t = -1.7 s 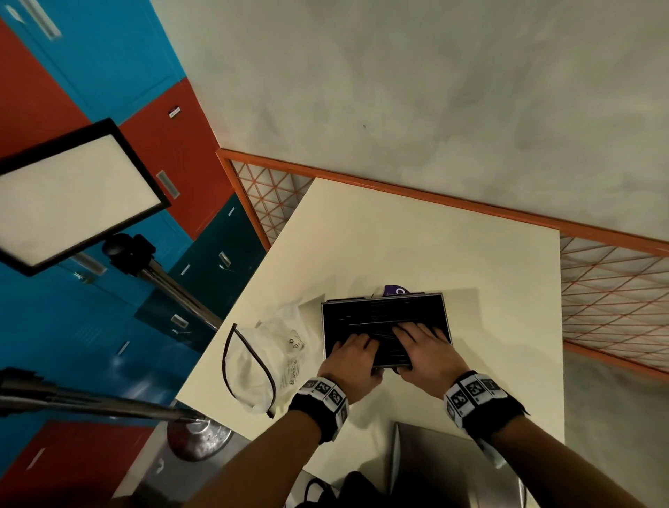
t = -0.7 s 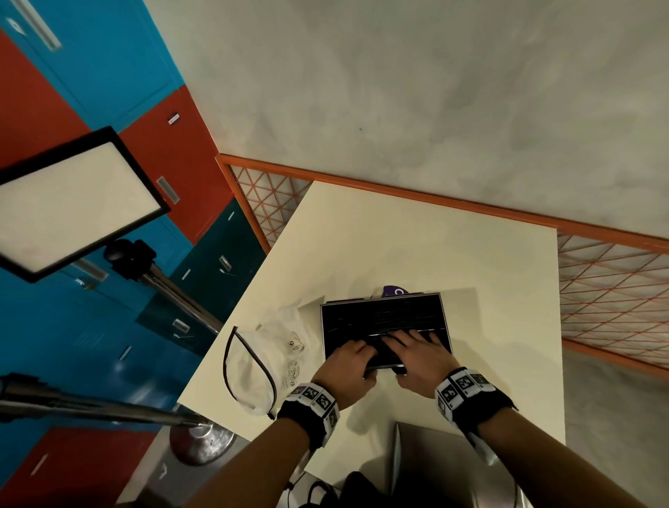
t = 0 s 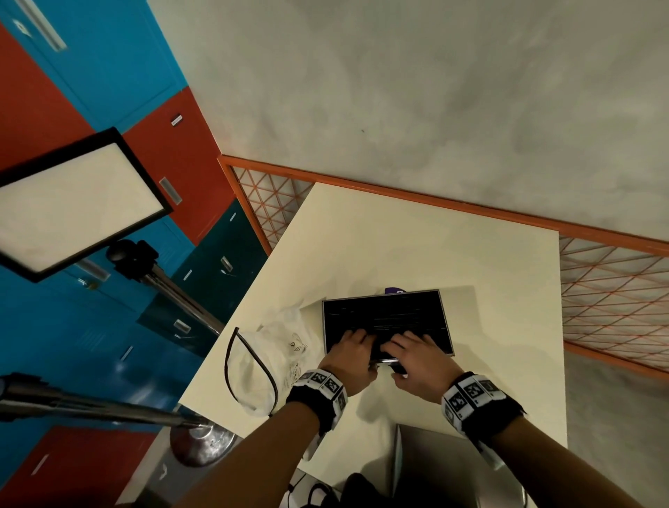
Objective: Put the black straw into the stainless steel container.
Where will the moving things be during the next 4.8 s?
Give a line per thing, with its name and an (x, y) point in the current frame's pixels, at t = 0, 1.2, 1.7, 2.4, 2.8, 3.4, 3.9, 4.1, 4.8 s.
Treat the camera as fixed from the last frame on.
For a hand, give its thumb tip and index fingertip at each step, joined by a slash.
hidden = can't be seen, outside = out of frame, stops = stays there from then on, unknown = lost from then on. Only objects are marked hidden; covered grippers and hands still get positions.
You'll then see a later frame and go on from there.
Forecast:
bunch of black straws: (387, 323) (388, 333) (388, 337) (386, 331) (387, 331) (387, 331) (386, 328) (386, 326) (383, 315)
left hand: (374, 369)/(374, 343) (371, 374)/(372, 360) (371, 379)/(372, 358) (375, 374)/(371, 359) (374, 375)/(367, 365) (373, 375)/(367, 366) (375, 370)/(368, 359) (376, 369)/(365, 364) (375, 327)/(375, 306)
right hand: (393, 374)/(383, 351) (399, 384)/(388, 360) (397, 391)/(386, 371) (396, 379)/(377, 355) (396, 381)/(395, 371) (394, 379)/(387, 366) (390, 382)/(396, 375) (393, 376)/(393, 363) (394, 313)/(386, 297)

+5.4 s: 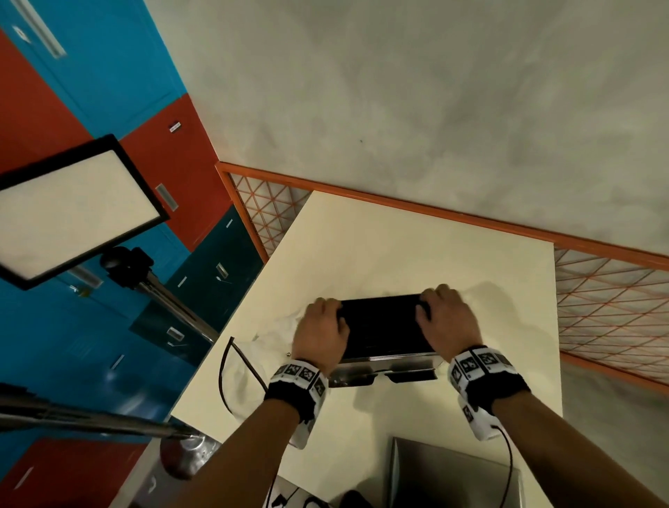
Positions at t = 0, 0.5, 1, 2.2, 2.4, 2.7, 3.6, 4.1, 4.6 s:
stainless steel container: (385, 336) (380, 325) (373, 319) (382, 334) (383, 334) (381, 336) (382, 334) (383, 334) (383, 327)
bunch of black straws: (385, 327) (382, 327) (372, 316) (383, 329) (383, 330) (381, 331) (382, 329) (382, 330) (383, 321)
left hand: (343, 319)/(340, 307) (321, 333)/(316, 325) (314, 339)/(314, 333) (327, 335)/(324, 333) (327, 336)/(325, 336) (328, 338)/(327, 340) (326, 341)/(325, 333) (326, 341)/(324, 334) (331, 317)/(322, 325)
right hand: (418, 306)/(423, 302) (443, 324)/(446, 328) (432, 300)/(439, 305) (379, 338)/(378, 330) (400, 320)/(415, 308) (402, 313)/(413, 317) (406, 329)/(422, 321) (404, 324)/(419, 320) (353, 365)/(352, 346)

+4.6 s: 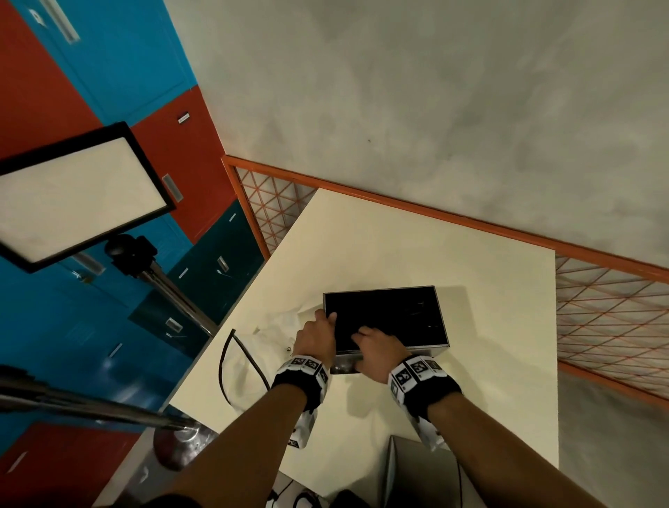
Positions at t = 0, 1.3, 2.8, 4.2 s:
stainless steel container: (385, 325) (384, 319) (371, 323) (395, 330)
bunch of black straws: (385, 318) (384, 312) (371, 320) (395, 321)
left hand: (333, 313)/(324, 321) (332, 308)/(324, 316) (317, 328)/(315, 327) (354, 319)/(358, 301)
right hand: (354, 361)/(353, 343) (352, 328)/(354, 321) (435, 318)/(434, 309) (448, 321)/(447, 319)

